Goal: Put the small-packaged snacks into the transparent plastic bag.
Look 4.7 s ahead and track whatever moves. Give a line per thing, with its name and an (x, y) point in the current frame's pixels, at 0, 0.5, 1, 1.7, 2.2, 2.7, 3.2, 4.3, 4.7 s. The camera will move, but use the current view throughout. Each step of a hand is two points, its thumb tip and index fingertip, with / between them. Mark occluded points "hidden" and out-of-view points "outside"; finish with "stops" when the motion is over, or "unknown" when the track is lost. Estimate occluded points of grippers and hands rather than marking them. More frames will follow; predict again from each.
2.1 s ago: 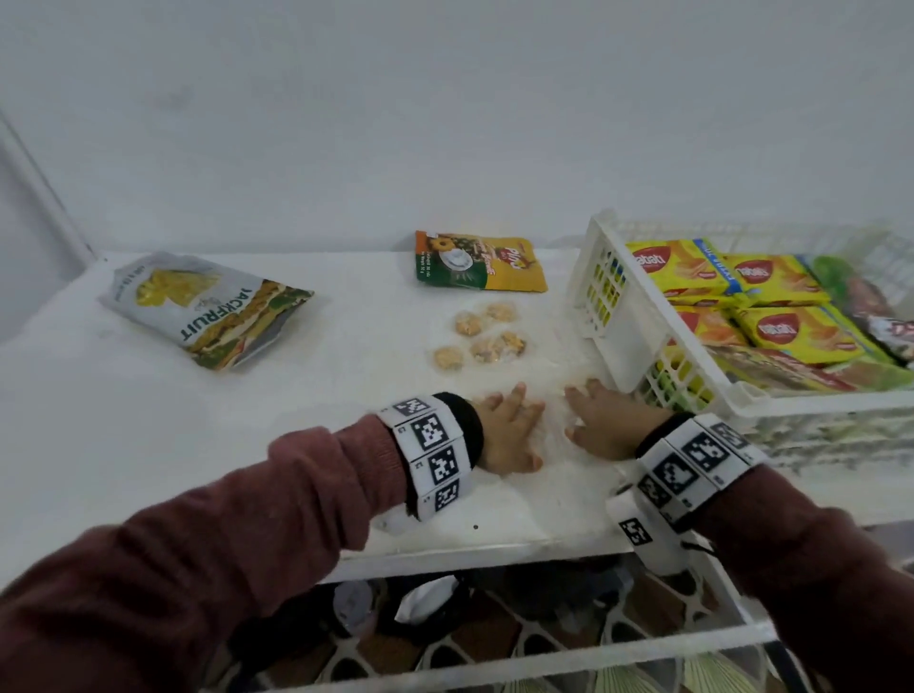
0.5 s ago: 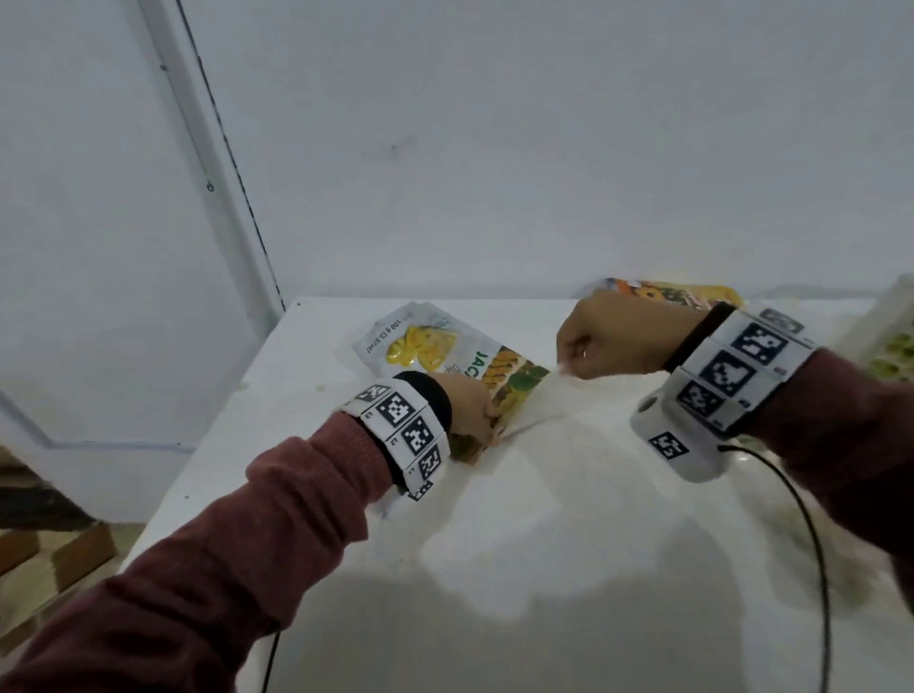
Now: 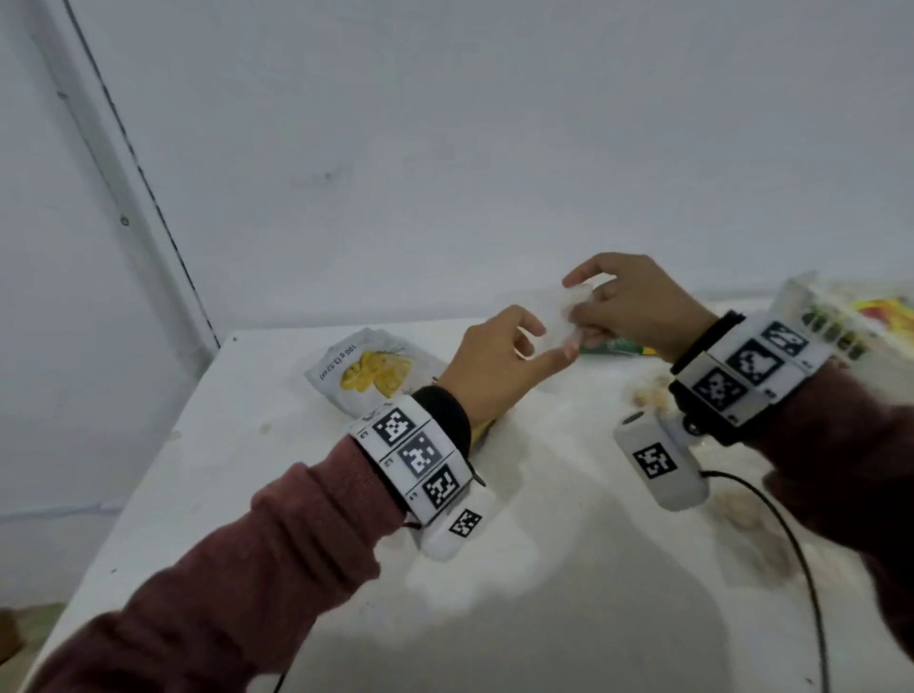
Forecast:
clear zip bag for small snacks: (560, 317) (599, 336) (611, 355) (613, 345) (614, 339) (610, 344) (616, 347) (642, 355) (638, 359)
small wrapped round snack: (652, 442) (652, 442) (652, 442) (652, 289) (613, 354) (609, 381) (610, 382) (647, 377) (641, 386)
small wrapped round snack: (650, 397) (650, 397) (650, 397) (650, 397) (650, 397) (643, 398) hidden hidden (659, 310)
small wrapped round snack: (687, 430) (687, 430) (687, 430) (687, 430) (687, 430) (687, 430) (683, 433) (699, 344) (707, 298)
left hand: (573, 342)/(548, 331) (590, 315)/(602, 298) (581, 324)/(584, 317) (587, 321)/(580, 317) (585, 307)/(588, 296) (589, 313)/(588, 305) (594, 317)/(601, 304) (620, 336)/(622, 314) (622, 338)/(620, 323)
right hand: (567, 312)/(566, 290) (643, 327)/(599, 312) (643, 419)/(659, 413) (650, 285)/(628, 275) (644, 290)/(623, 277) (645, 416)/(640, 392) (682, 433)/(664, 405) (665, 319)/(648, 287) (653, 322)/(646, 304)

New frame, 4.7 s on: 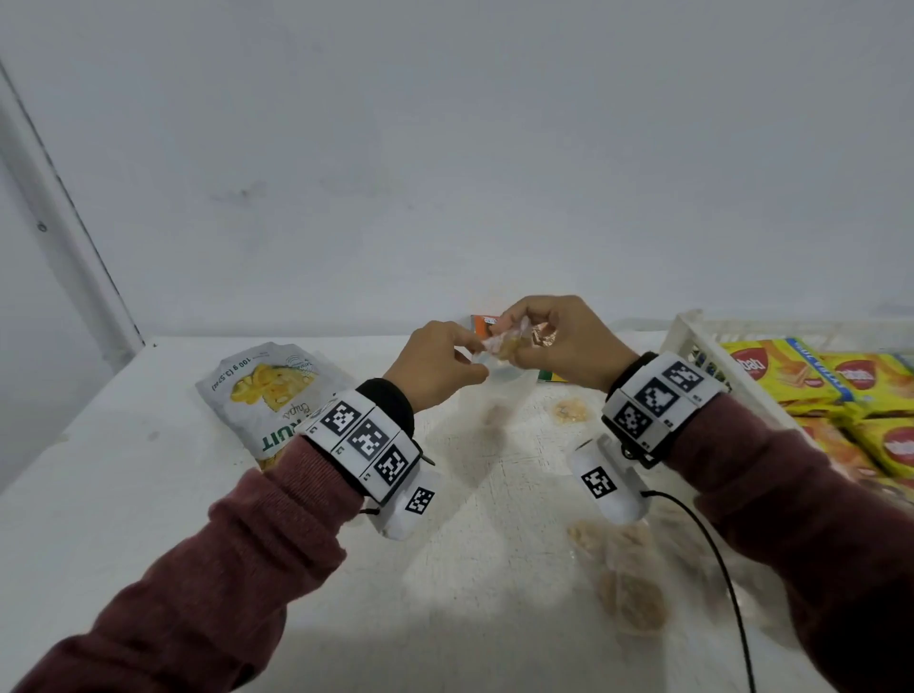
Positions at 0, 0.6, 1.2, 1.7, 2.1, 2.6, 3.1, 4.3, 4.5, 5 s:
clear zip bag for small snacks: (494, 389) (496, 384) (495, 384) (491, 383) (483, 387) (487, 386) (493, 391) (493, 398) (492, 413) (462, 412)
small wrapped round snack: (571, 412) (564, 410) (563, 364) (561, 316) (516, 358) (487, 344) hidden hidden hidden hidden
small wrapped round snack: (594, 452) (594, 452) (594, 452) (592, 309) (535, 353) (508, 341) hidden hidden hidden hidden
left hand: (484, 367)/(489, 352) (478, 359)/(488, 340) (477, 356)/(488, 341) (477, 352)/(490, 337) (476, 352)/(491, 339) (479, 351)/(492, 352) (508, 387)/(487, 331) (513, 430)/(506, 407) (511, 398)/(514, 363) (471, 371)/(489, 365)
right hand: (506, 353)/(495, 336) (559, 414)/(551, 390) (572, 425)/(611, 427) (553, 321)/(566, 308) (497, 368)/(498, 347) (490, 344)/(491, 330) (506, 348)/(493, 336) (485, 353)/(478, 351) (485, 348)/(478, 349) (475, 353)/(476, 358)

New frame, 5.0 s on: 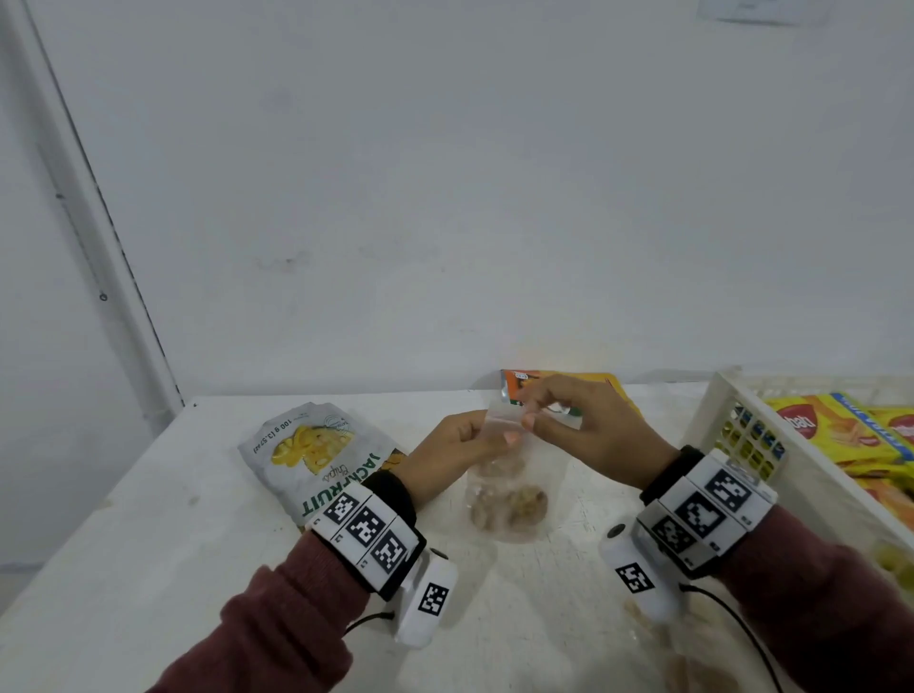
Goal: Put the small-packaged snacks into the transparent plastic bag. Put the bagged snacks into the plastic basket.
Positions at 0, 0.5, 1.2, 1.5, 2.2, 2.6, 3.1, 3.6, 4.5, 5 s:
clear zip bag for small snacks: (511, 479) (466, 475) (400, 505) (406, 498) (568, 567) outside outside (679, 648) (618, 526) (541, 540)
clear bag of brown snacks: (683, 657) (683, 657) (683, 657) (683, 657) (683, 657) (683, 657) (705, 673) (696, 629) (641, 524) (609, 548)
clear bag of brown snacks: hidden hidden hidden hidden hidden hidden outside (775, 625) (687, 506) (687, 517)
left hand: (518, 436)/(535, 428) (486, 412)/(487, 422) (457, 439)/(462, 441) (454, 439)/(453, 441) (520, 455)/(514, 470) (544, 507)/(548, 520) outside/(613, 575) (630, 679)/(598, 568) (572, 568)/(563, 486) (460, 438)/(453, 413)
right hand: (524, 418)/(524, 423) (492, 419)/(492, 423) (459, 441)/(468, 444) (483, 461)/(489, 467) (585, 476)/(598, 490) (643, 520)/(665, 541) (719, 685)/(714, 583) (673, 640)/(670, 542) (634, 538)/(629, 473) (519, 470)/(531, 432)

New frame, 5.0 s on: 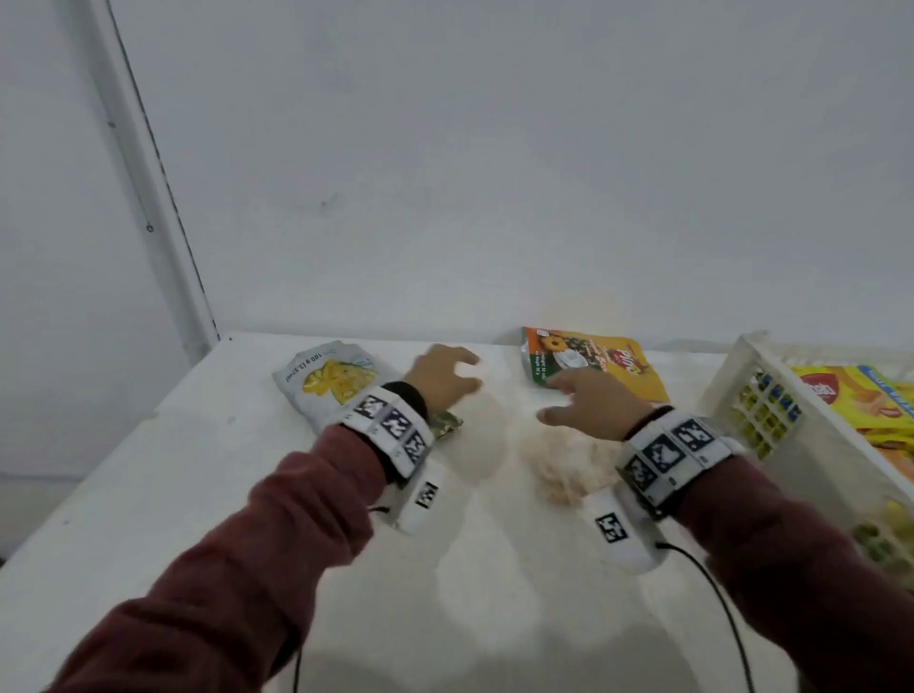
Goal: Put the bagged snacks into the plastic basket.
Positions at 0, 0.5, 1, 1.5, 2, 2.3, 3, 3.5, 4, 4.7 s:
jackfruit chips pouch: (347, 389) (372, 406) (428, 318) (423, 362) (447, 361) (477, 340) (476, 356) (466, 351) (468, 348) (472, 347)
clear zip bag for small snacks: (563, 463) (563, 463) (563, 463) (563, 463) (563, 463) (563, 463) (556, 456) (559, 441) (565, 420) (546, 440)
left hand: (479, 380)/(475, 358) (318, 396)/(313, 368) (367, 300)/(352, 272) (403, 315)/(416, 319) (406, 299)/(426, 299) (423, 310)/(443, 302) (425, 326)/(442, 326) (432, 328)/(437, 314) (436, 322)/(442, 306) (445, 322)/(450, 302)
right hand: (535, 412)/(548, 380) (420, 416)/(423, 421) (474, 287)/(478, 282) (433, 332)/(434, 341) (414, 374)/(418, 359) (423, 408)/(425, 357) (546, 417)/(546, 405) (555, 377)/(559, 380) (554, 373)/(547, 370) (557, 444)/(525, 410)

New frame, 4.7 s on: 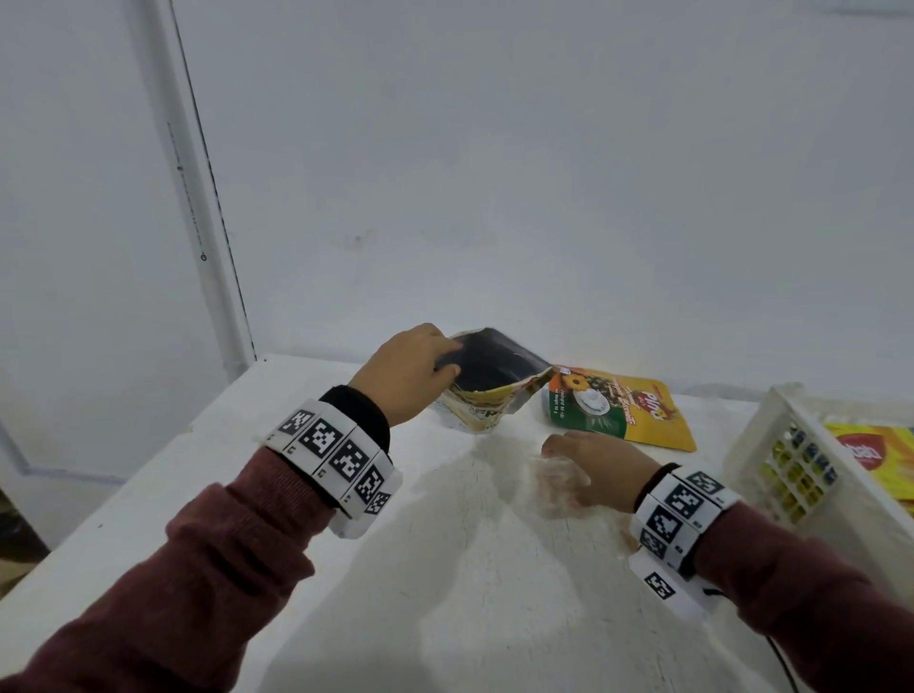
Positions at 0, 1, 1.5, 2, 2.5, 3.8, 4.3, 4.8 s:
jackfruit chips pouch: (488, 381) (469, 374) (483, 371) (492, 365) (503, 373) (501, 377) (497, 377) (481, 378)
clear zip bag for small snacks: (557, 483) (451, 355) hidden hidden hidden hidden hidden hidden
clear bag of brown snacks: (648, 526) (648, 526) (648, 526) (648, 526) (640, 516) (594, 478) (591, 497) (569, 334)
left hand: (457, 358)/(464, 338) (463, 369)/(473, 323) (459, 358)/(485, 328) (474, 347)/(479, 320) (479, 358)/(485, 326) (476, 368)/(480, 336) (467, 366)/(474, 334) (466, 360)/(472, 328)
right hand: (570, 488)/(539, 449) (494, 392)/(485, 364) (531, 439)/(511, 399) (581, 354)/(542, 334) (613, 469)/(599, 450) (599, 429)/(566, 427) (590, 511)/(569, 463) (576, 337)/(585, 285)

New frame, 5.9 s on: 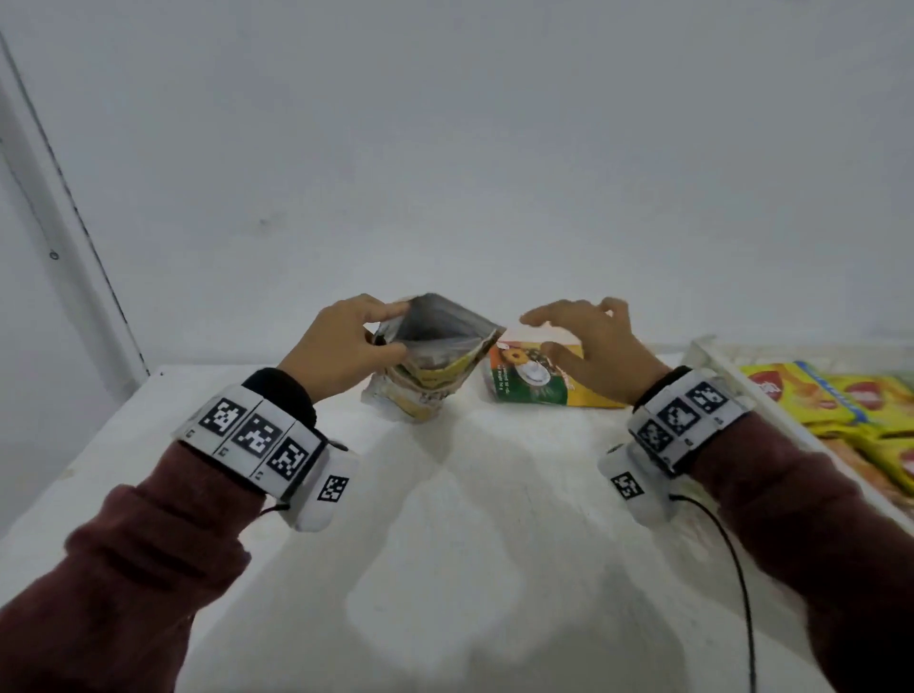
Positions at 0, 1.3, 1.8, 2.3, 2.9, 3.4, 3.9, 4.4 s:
jackfruit chips pouch: (431, 359) (440, 374) (438, 372) (434, 371) (429, 366) (383, 389) (371, 378) (376, 385)
clear bag of brown snacks: hidden (589, 434) (557, 433) (535, 456) (541, 436) (369, 291) (372, 290) hidden
left hand: (411, 343)/(417, 297) (400, 371)/(415, 327) (399, 366)/(411, 322) (395, 361)/(409, 317) (395, 340)/(414, 299) (352, 316)/(351, 320) (379, 350)/(383, 296) (373, 348)/(341, 352)
right hand: (539, 339)/(516, 317) (600, 405)/(611, 395) (546, 398)/(545, 401) (526, 424)/(521, 432) (552, 432)/(530, 415) (395, 308)/(379, 279) (372, 359)/(366, 313) (363, 371)/(384, 353)

